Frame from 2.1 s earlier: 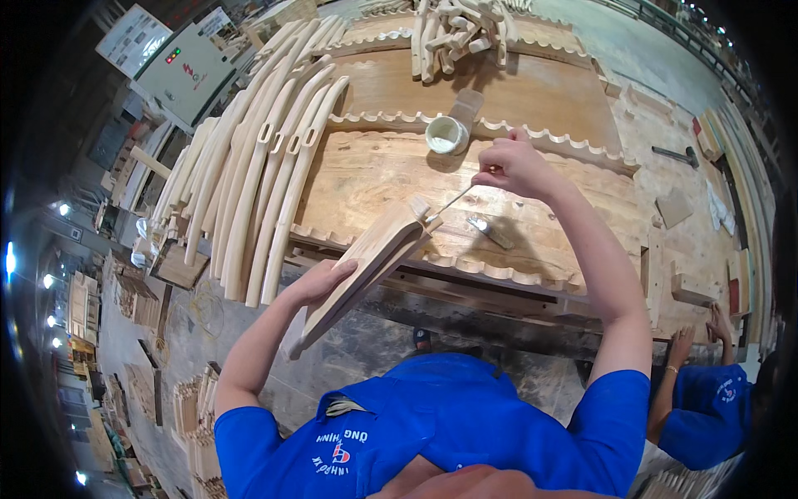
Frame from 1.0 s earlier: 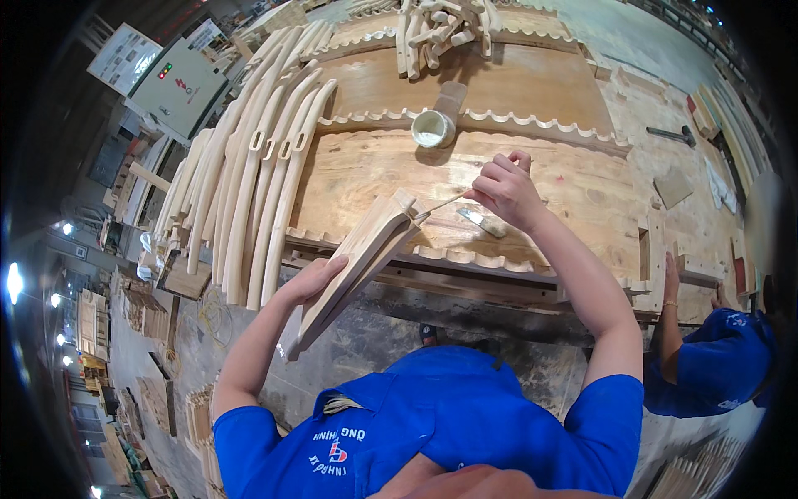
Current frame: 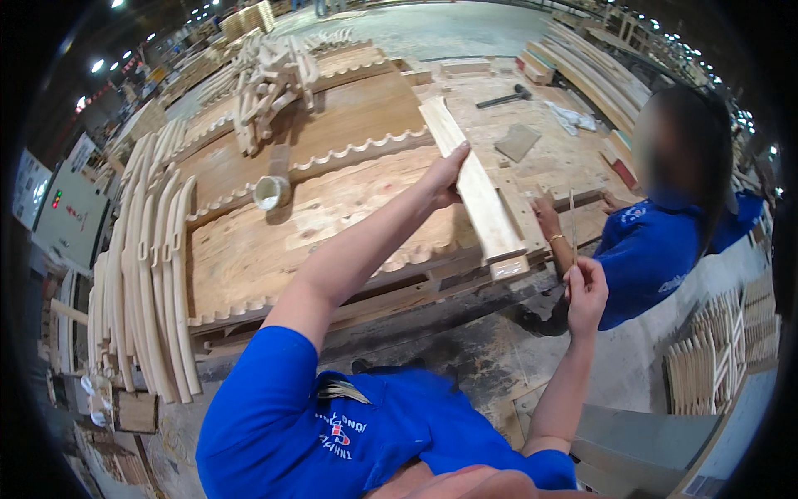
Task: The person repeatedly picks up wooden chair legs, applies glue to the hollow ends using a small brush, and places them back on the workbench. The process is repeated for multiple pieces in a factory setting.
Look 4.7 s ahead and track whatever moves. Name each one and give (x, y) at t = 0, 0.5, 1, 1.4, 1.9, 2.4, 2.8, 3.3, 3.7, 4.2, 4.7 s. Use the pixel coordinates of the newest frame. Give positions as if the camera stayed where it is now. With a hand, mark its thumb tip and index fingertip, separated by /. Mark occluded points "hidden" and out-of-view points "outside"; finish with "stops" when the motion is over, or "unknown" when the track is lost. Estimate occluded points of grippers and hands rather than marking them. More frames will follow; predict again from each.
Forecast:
thin wooden glue brush: (574, 231) (593, 340) (535, 277) (379, 256) (302, 216) (299, 228) (289, 215) (298, 222) (303, 232) (337, 198) (338, 199)
glue cup with flat handle: (271, 192) (271, 192) (271, 192) (271, 192) (279, 205) (279, 204) (271, 207) (270, 207) (272, 206) (311, 186) (306, 186)
bunch of flat wooden rails: (475, 187) (512, 206) (499, 200) stops
left hand: (468, 142)/(479, 159) (517, 178)/(491, 172) (420, 110)/(416, 95) (279, 164)/(272, 160) (278, 185)/(280, 177) (272, 187)/(272, 185) (267, 189)/(270, 187) (265, 191)/(268, 191) (268, 191)/(270, 190) (311, 169)/(314, 176) (305, 169)/(308, 185)
right hand: (573, 267)/(573, 260) (583, 373)/(586, 367) (545, 311)/(542, 304) (415, 275)/(413, 266) (330, 224)/(325, 220) (319, 239)/(318, 237) (308, 224)/(304, 221) (316, 232)/(315, 228) (321, 239)/(321, 239) (356, 206)/(361, 209) (356, 208)/(356, 219)

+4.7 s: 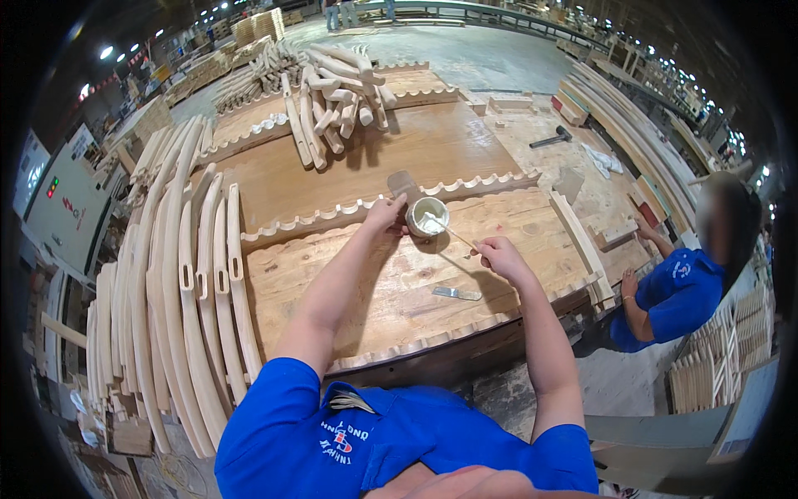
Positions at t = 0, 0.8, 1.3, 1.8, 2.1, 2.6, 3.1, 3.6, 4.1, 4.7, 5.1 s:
thin wooden glue brush: (455, 235) (440, 215) (449, 216) (459, 210) (456, 201) (462, 187) (460, 178) (459, 182) (462, 192) (459, 202) (457, 214)
long curved wooden chair leg: (187, 289) (187, 289) (188, 292) (216, 290) (294, 304) (342, 331) (347, 341) (345, 341) (347, 341) (390, 307) (384, 309)
left hand: (408, 196)/(405, 213) (213, 382)/(184, 374) (210, 365)/(185, 352) (258, 386)/(243, 364) (341, 407)/(327, 390) (382, 408)/(366, 392) (385, 409)/(369, 392) (384, 407)/(370, 392) (390, 415)/(374, 398) (421, 411)/(388, 385) (422, 413)/(394, 381)
right hand: (477, 246)/(472, 256) (463, 227)/(463, 225) (471, 217)/(469, 214) (481, 215)/(479, 222) (478, 209)/(475, 215) (489, 197)/(486, 202) (486, 187)/(484, 192) (486, 186)/(489, 185) (488, 187)/(489, 187) (479, 214)/(477, 210) (476, 220)/(475, 218)

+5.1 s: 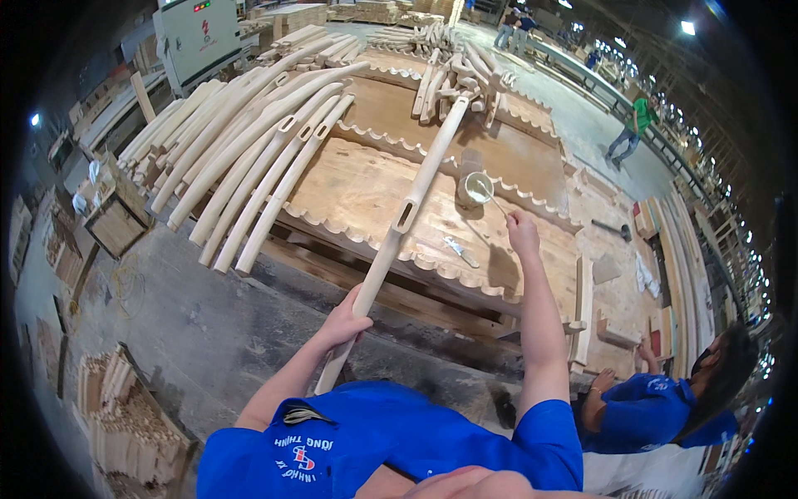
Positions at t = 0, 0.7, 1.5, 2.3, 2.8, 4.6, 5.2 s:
thin wooden glue brush: (496, 203) (437, 218) (434, 221) (434, 229) (431, 218) (424, 233) (447, 220)
left hand: (369, 322)/(367, 284) (368, 322)/(366, 290) (369, 323)/(367, 292) (369, 323)/(368, 292) (371, 323)/(369, 291) (386, 324)/(368, 285) (384, 324)/(371, 288)
right hand: (508, 216)/(508, 216) (460, 232)/(461, 231) (453, 234)/(456, 235) (457, 246)/(461, 248) (451, 233)/(455, 235) (446, 220)/(450, 223) (475, 227)/(476, 229)

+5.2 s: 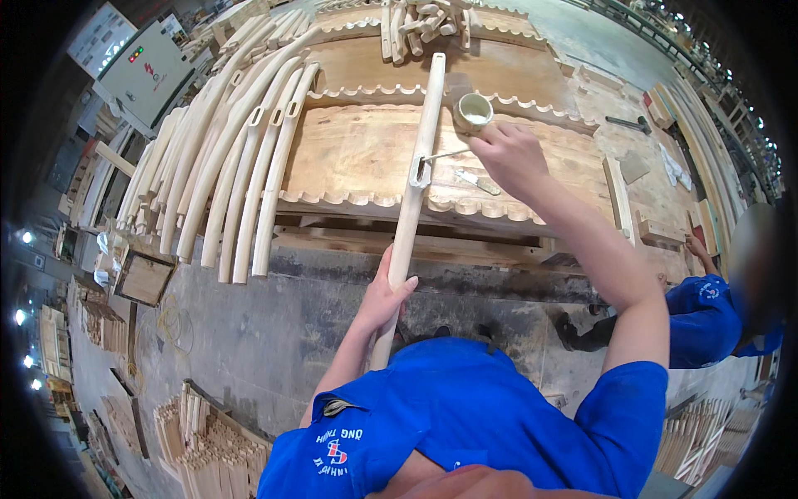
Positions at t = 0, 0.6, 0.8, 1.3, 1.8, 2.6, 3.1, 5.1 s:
thin wooden glue brush: (450, 153) (443, 202) (452, 168) (444, 165) (453, 161) (444, 196) (613, 225) (509, 124)
glue cup with flat handle: (473, 112) (473, 112) (473, 112) (473, 112) (473, 112) (473, 112) (473, 112) (482, 125)
long curved wooden chair leg: (416, 187) (412, 186) (415, 188) (415, 190) (413, 191) (408, 194) (601, 189) (597, 94)
left hand: (416, 282)/(393, 247) (412, 280)/(395, 249) (414, 281)/(395, 247) (415, 280)/(397, 247) (414, 279)/(397, 246) (418, 284)/(402, 249) (551, 253)/(540, 239) (473, 108)/(471, 112)
right hand: (483, 153)/(485, 155) (475, 205)/(479, 206) (478, 182)/(481, 184) (471, 176)/(477, 178) (479, 174)/(485, 177) (466, 210)/(468, 212) (609, 255)/(602, 256) (533, 139)/(532, 140)

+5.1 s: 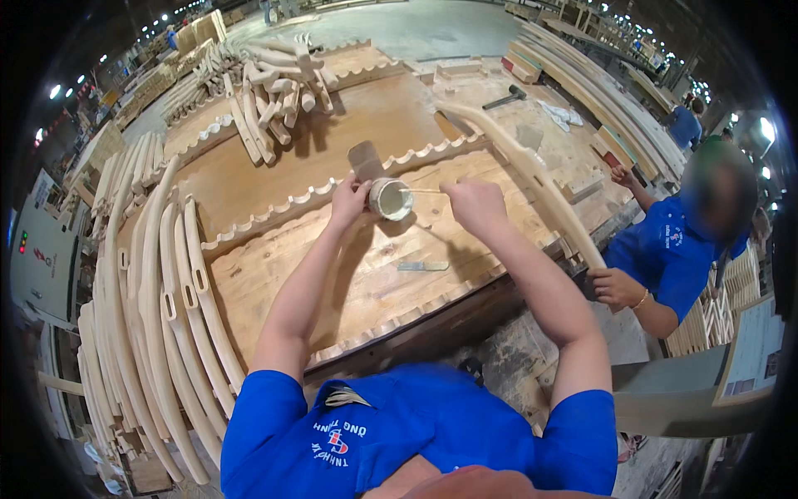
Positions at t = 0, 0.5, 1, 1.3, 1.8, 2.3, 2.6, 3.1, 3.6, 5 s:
thin wooden glue brush: (424, 191) (415, 220) (417, 219) (413, 235) (410, 205) (407, 197) (419, 197) (420, 191) (420, 194) (399, 224)
glue cup with flat handle: (390, 198) (388, 202) (391, 203) (389, 205) (374, 196) stops
short wooden chair leg: hidden hidden hidden hidden hidden hidden (113, 353) (108, 347) (85, 338) (417, 342)
left hand: (370, 181)/(368, 184) (367, 185)/(365, 183) (368, 187)/(367, 185) (365, 188)/(365, 187) (354, 190)/(355, 200) (119, 311)/(105, 310) (130, 388)/(123, 398) (122, 378)/(117, 378) (87, 370)/(98, 380) (416, 376)/(431, 351)
right hand: (455, 195)/(453, 196) (445, 226)/(443, 226) (443, 228)/(439, 225) (432, 239)/(425, 238) (432, 215)/(431, 210) (426, 205)/(428, 205) (435, 208)/(438, 206) (434, 204)/(437, 202) (435, 206)/(434, 206) (430, 224)/(423, 219)

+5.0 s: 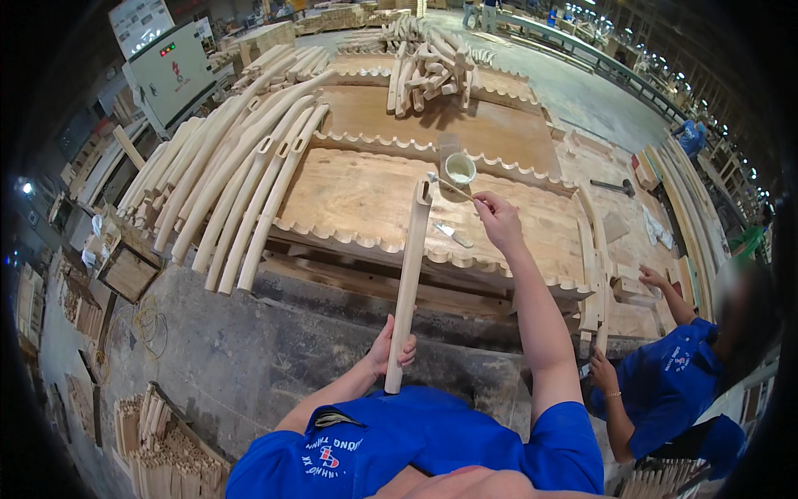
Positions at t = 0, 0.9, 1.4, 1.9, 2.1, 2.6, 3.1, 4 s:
thin wooden glue brush: (455, 188) (448, 195) (450, 181) (444, 204) (452, 185) (439, 177) (439, 184) (449, 182)
left hand: (388, 315)/(415, 309) (387, 314)/(415, 308) (391, 314)/(419, 308) (391, 313)/(416, 306) (392, 313)/(420, 307) (396, 315)/(420, 339) (393, 312)/(417, 342) (389, 314)/(414, 307)
right hand: (477, 202)/(475, 198) (473, 202)/(473, 201) (473, 192)/(473, 191) (469, 208)/(468, 208) (476, 196)/(476, 196) (458, 178)/(460, 177) (458, 180)/(459, 183) (473, 192)/(473, 189)

